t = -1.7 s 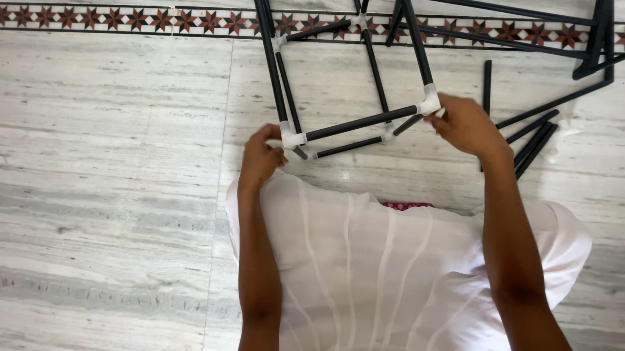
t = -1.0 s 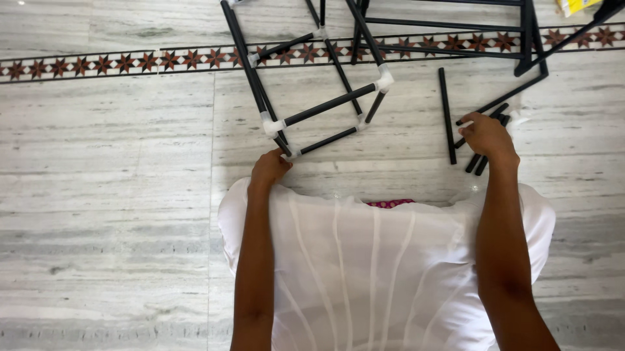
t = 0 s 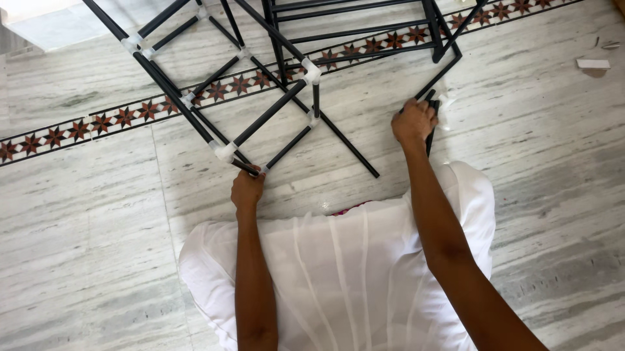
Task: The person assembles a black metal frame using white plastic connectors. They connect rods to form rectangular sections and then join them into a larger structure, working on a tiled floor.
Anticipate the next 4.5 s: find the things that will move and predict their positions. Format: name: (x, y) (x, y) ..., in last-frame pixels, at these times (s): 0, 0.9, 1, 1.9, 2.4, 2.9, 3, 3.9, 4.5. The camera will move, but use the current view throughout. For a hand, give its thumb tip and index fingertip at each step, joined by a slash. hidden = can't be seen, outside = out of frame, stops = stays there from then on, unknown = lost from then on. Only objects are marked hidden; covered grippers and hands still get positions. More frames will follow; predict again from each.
black rod frame with white connectors: (220, 73) (216, 60) (217, 59) (208, 58) (210, 73) (240, 85) (237, 89) (241, 85) (229, 81)
short black rod: (426, 127) (397, 129) (397, 129) (358, 119) (348, 132) (307, 165) (294, 186) (279, 191) (283, 188)
left hand: (264, 173)/(257, 171) (266, 170)/(260, 169) (265, 171)/(260, 168) (264, 168)/(261, 165) (256, 177)/(245, 171) (261, 182)/(248, 168) (260, 176)/(253, 169) (249, 161)/(254, 162) (253, 176)/(262, 163)
right hand: (395, 118)/(408, 109) (383, 134)/(391, 127) (382, 133)/(390, 127) (357, 129)/(357, 116) (354, 142)/(360, 141) (316, 191)/(328, 189) (302, 203)/(317, 202) (288, 203)/(304, 205) (294, 201)/(300, 196)

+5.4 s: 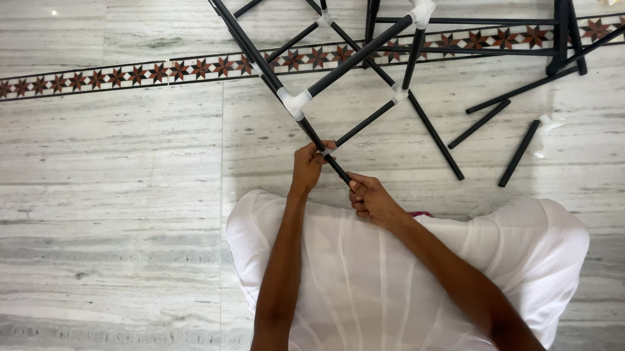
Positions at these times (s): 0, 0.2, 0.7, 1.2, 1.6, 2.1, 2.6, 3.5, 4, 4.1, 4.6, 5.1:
black rod frame with white connectors: (317, 49) (310, 45) (309, 35) (303, 43) (304, 41) (301, 39) (308, 44) (302, 43) (303, 42) (301, 44) (302, 41) (300, 37)
short black rod: (343, 175) (344, 178) (341, 185) (335, 186) (338, 187) (338, 187) (340, 187) (342, 199) (327, 186) (326, 186) (327, 187) (332, 183)
short black rod: (478, 124) (478, 124) (478, 124) (483, 130) (454, 88) (449, 92) (456, 92) (430, 111) (429, 111) (428, 111) (430, 107) (426, 104)
left hand: (320, 156)/(334, 144) (326, 148)/(329, 148) (324, 134)/(323, 153) (315, 135)/(317, 144) (315, 140)/(316, 142) (309, 144)/(309, 132) (263, 163)/(240, 139) (390, 73)/(387, 70) (386, 75)/(383, 74) (387, 75)/(383, 75) (389, 74)/(382, 76) (392, 68)/(383, 77)
right hand: (352, 183)/(342, 176) (346, 182)/(337, 179) (468, 143)/(457, 120) (472, 141)/(475, 141) (472, 107)/(469, 91) (475, 114)/(466, 96) (478, 118)/(474, 97) (440, 127)/(441, 115) (441, 128)/(440, 114) (440, 128)/(441, 115) (438, 128)/(441, 114) (429, 129)/(432, 117)

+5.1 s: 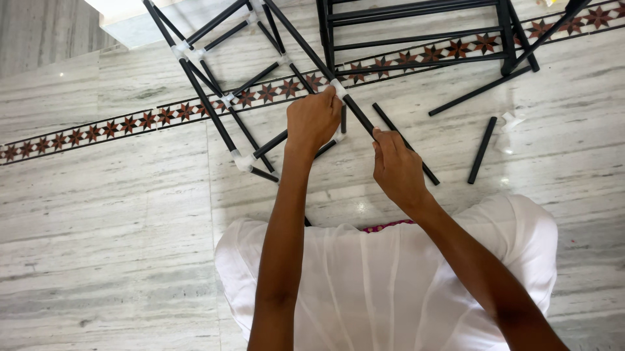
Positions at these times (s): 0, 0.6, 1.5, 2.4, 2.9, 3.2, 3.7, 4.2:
black rod frame with white connectors: (254, 78) (246, 72) (240, 71) (241, 67) (231, 73) (236, 72) (235, 72) (246, 82)
short black rod: (298, 201) (302, 196) (301, 203) (306, 209) (303, 209) (307, 211) stops
short black rod: (365, 121) (367, 112) (364, 116) (375, 119) (382, 114) (386, 114) (383, 113) (389, 119)
long black rod: (406, 143) (406, 143) (406, 143) (406, 143) (394, 135) (396, 144) (389, 129) (404, 141)
left hand: (335, 94)/(331, 103) (340, 81)/(328, 97) (339, 82)/(330, 108) (310, 139)/(304, 127) (283, 181)/(272, 169) (279, 179)/(277, 172) (281, 178)/(280, 174) (281, 181)/(285, 179)
right hand: (375, 142)/(376, 131) (376, 129)/(375, 117) (375, 148)/(367, 108) (411, 127)/(423, 131) (419, 159)/(420, 159) (410, 163)/(414, 157) (399, 134)/(401, 139) (423, 152)/(417, 141)

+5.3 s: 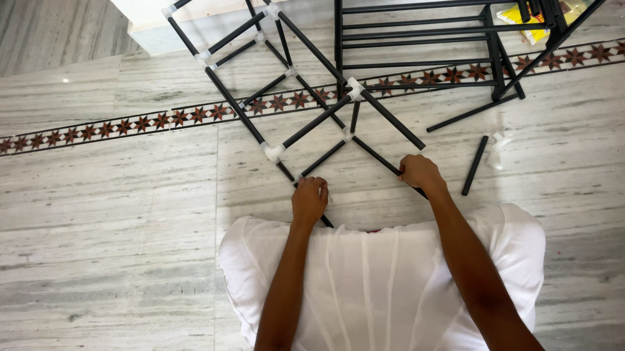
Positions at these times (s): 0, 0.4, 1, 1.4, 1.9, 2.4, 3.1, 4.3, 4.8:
black rod frame with white connectors: (262, 83) (269, 81) (269, 82) (270, 82) (268, 88) (281, 82) (274, 86) (283, 93) (286, 95)
short black rod: (393, 119) (394, 115) (392, 117) (394, 117) (395, 102) (413, 109) (399, 117) (416, 114) (421, 116)
long black rod: (391, 168) (386, 166) (383, 171) (383, 170) (382, 166) (386, 164) (382, 166) (380, 162) (379, 162)
left hand: (324, 183)/(322, 185) (389, 268)/(380, 267) (344, 210)/(337, 206) (331, 166)/(318, 150) (326, 159)/(324, 155) (331, 156)/(329, 151) (325, 153)/(322, 152) stops
right hand: (399, 178)/(403, 174) (395, 172)/(396, 170) (389, 180)/(392, 175) (386, 178)/(392, 173) (383, 178)/(390, 170) (393, 175)/(390, 163) (385, 175)/(383, 161) (380, 161)/(378, 162) (379, 162)/(379, 160)

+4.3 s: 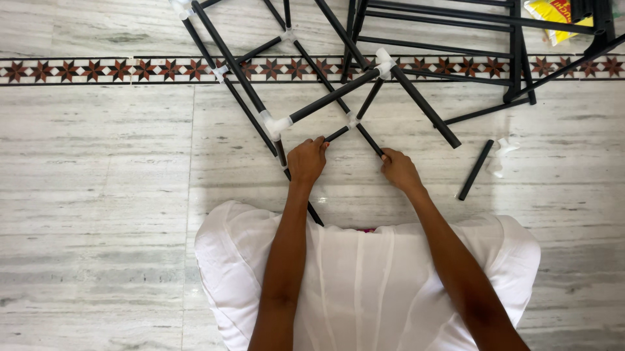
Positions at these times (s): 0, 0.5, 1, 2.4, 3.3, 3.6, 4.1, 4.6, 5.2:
black rod frame with white connectors: (278, 59) (282, 62) (278, 61) (285, 73) (323, 100) (320, 113) (354, 122) (350, 117) (349, 119)
short black rod: (307, 203) (305, 201) (307, 202) (293, 203) (389, 209) (422, 210) (462, 242) (466, 240) (454, 242)
short black rod: (426, 106) (431, 109) (426, 105) (419, 123) (482, 77) (508, 81) (562, 100) (559, 91) (549, 95)
long black rod: (386, 159) (385, 160) (385, 159) (374, 177) (419, 135) (457, 138) (504, 167) (501, 160) (492, 163)
left hand: (327, 142)/(323, 140) (327, 140)/(321, 141) (326, 141)/(322, 140) (261, 172)/(266, 172) (238, 109)/(239, 107) (266, 151)/(265, 143) (294, 157)/(302, 153) (285, 150)/(297, 162) (285, 151)/(296, 167)
right hand: (382, 155)/(379, 155) (382, 158)/(382, 154) (383, 156)/(382, 150) (276, 197)/(287, 157) (353, 192)/(345, 177) (409, 196)/(399, 186) (535, 179)/(495, 169) (503, 180)/(497, 155) (489, 181)/(484, 157)

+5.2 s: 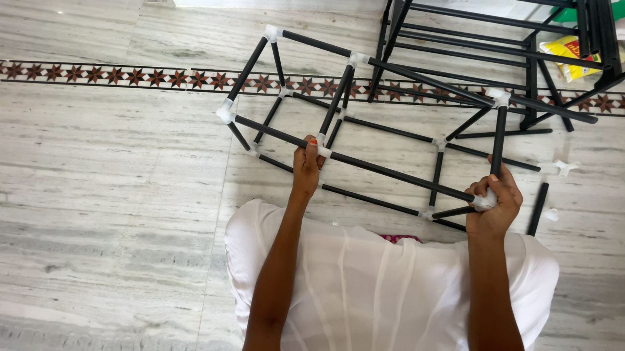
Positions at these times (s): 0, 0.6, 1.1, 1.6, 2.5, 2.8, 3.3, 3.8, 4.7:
black rod frame with white connectors: (369, 123) (369, 122) (366, 118) (365, 118) (355, 130) (356, 128) (354, 129) (354, 131) (361, 135)
short black rod: (456, 226) (459, 221) (453, 219) (450, 218) (453, 216) (452, 215) (461, 222) (456, 223) (475, 225)
short black rod: (553, 109) (553, 104) (546, 103) (542, 105) (539, 98) (541, 99) (537, 104) (540, 104) (547, 105)
long black rod: (493, 157) (494, 153) (488, 150) (484, 151) (486, 144) (485, 142) (485, 148) (486, 149) (516, 150)
left hand: (312, 137)/(319, 154) (315, 137)/(323, 155) (314, 134)/(320, 152) (316, 134)/(322, 153) (325, 157)/(322, 171) (324, 157)/(323, 168) (307, 175)/(309, 155) (317, 176)/(318, 151) (481, 103)/(491, 66)
right hand: (493, 177)/(489, 157) (498, 173)/(497, 153) (492, 175)/(494, 154) (493, 175)/(493, 152) (489, 181)/(487, 149) (488, 180)/(486, 149) (515, 174)/(501, 171) (459, 197)/(457, 206) (480, 116)/(489, 103)

